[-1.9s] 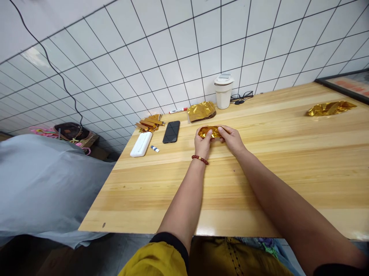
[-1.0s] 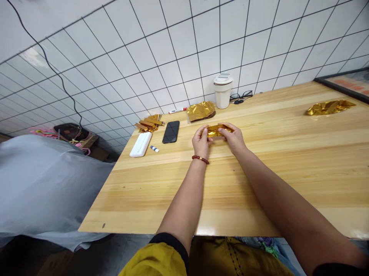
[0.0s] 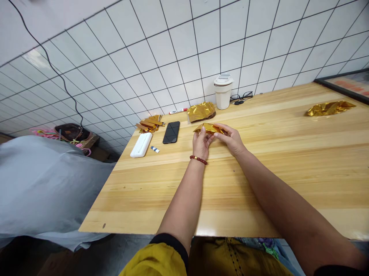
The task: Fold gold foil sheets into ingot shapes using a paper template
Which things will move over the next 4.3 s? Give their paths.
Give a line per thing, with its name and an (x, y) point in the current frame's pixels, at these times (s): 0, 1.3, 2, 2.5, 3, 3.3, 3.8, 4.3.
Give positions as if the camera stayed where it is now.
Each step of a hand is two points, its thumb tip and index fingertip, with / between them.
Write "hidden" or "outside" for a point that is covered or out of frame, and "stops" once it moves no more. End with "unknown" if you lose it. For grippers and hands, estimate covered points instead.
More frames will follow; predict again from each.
gold foil sheet with beige paper backing: (209, 129) (209, 132) (216, 135) (211, 132) (216, 125) (216, 124) (209, 139) (213, 138)
left hand: (205, 125)/(206, 127) (207, 128)/(204, 128) (217, 131)/(215, 131) (196, 127)/(195, 128) (202, 127)/(204, 123) (208, 132)/(204, 125) (184, 126)/(203, 124) (197, 130)/(197, 127)
right hand: (213, 134)/(213, 126) (209, 139)/(210, 130) (214, 134)/(212, 127) (224, 127)/(224, 131) (227, 124)/(226, 124) (227, 124)/(226, 124) (217, 131)/(218, 129) (224, 124)/(222, 124)

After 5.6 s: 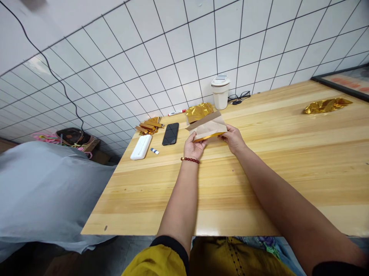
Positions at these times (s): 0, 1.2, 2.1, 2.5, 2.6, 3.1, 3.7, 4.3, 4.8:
gold foil sheet with beige paper backing: (209, 127) (214, 125) (203, 129) (202, 128) (202, 129) (204, 128) (205, 128) (203, 134) (204, 128)
left hand: (196, 132)/(196, 130) (207, 130)/(203, 131) (201, 128)/(198, 132) (206, 130)/(202, 132) (206, 130)/(202, 132) (206, 130)/(205, 131) (204, 128)/(205, 129) (201, 129)/(203, 129) (204, 128)/(202, 126)
right hand: (218, 133)/(218, 130) (220, 127)/(223, 132) (210, 136)/(210, 136) (213, 132)/(216, 120) (214, 131)/(216, 122) (214, 134)/(212, 131) (216, 131)/(221, 117) (210, 136)/(213, 134) (210, 137)/(212, 133)

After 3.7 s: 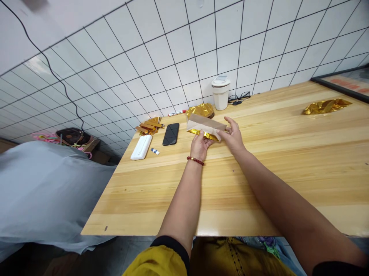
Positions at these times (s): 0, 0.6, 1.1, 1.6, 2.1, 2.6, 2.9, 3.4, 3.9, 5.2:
gold foil sheet with beige paper backing: (205, 128) (203, 134) (204, 129) (205, 132) (203, 135) (202, 133) (202, 135) (202, 134) (202, 130) (212, 129)
left hand: (204, 128)/(206, 129) (201, 129)/(203, 130) (204, 128)/(203, 126) (204, 130)/(203, 126) (202, 131)/(202, 126) (191, 126)/(201, 125) (198, 127)/(199, 125) (201, 128)/(202, 125) (212, 132)/(207, 132) (207, 135)/(205, 131)
right hand: (216, 131)/(222, 118) (210, 136)/(213, 134) (210, 137)/(212, 133) (212, 136)/(214, 134) (209, 137)/(210, 135) (210, 137)/(211, 136) (217, 131)/(214, 133) (208, 138)/(212, 137) (211, 136)/(215, 137) (217, 126)/(224, 121)

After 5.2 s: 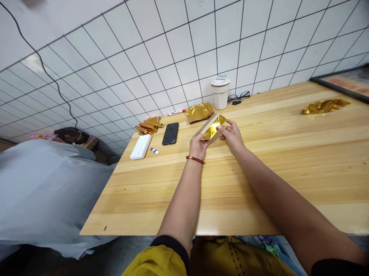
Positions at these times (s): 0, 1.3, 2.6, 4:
gold foil sheet with beige paper backing: (212, 128) (206, 129) (208, 133) (207, 134)
left hand: (207, 135)/(205, 131) (195, 129)/(196, 130) (200, 130)/(200, 129) (199, 132)/(199, 130)
right hand: (217, 126)/(223, 120) (216, 132)/(215, 127) (211, 134)/(213, 132) (211, 137)/(208, 134)

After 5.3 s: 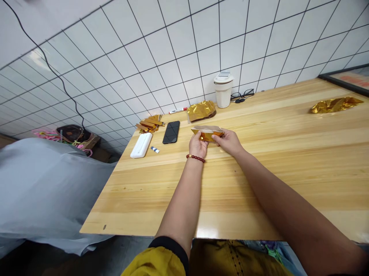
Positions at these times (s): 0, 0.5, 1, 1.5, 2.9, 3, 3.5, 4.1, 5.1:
left hand: (201, 130)/(201, 126) (201, 131)/(201, 126) (200, 131)/(201, 127) (200, 130)/(201, 126) (219, 131)/(214, 131) (219, 132)/(215, 132) (221, 133)/(216, 132) (222, 134)/(218, 132) (218, 131)/(216, 133)

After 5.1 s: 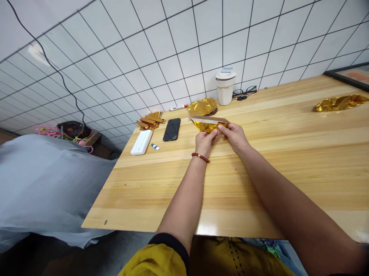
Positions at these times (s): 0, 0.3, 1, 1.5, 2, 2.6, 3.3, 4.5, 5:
gold foil sheet with beige paper backing: (208, 124) (216, 121) (212, 129) (213, 128) (211, 128) (211, 127) (211, 130) (210, 132) (209, 133)
left hand: (219, 128)/(217, 131) (214, 125)/(213, 129) (206, 122)/(205, 124) (201, 122)/(206, 123) (207, 123)/(210, 125) (199, 124)/(205, 124) (201, 123)/(204, 124) (204, 126)/(205, 122) (201, 127)/(203, 121)
right hand: (218, 125)/(219, 126) (223, 120)/(225, 127) (218, 124)/(220, 128) (218, 123)/(220, 128) (216, 125)/(218, 128) (214, 127)/(216, 129) (215, 127)/(217, 128) (214, 134)/(214, 129) (215, 132)/(214, 129)

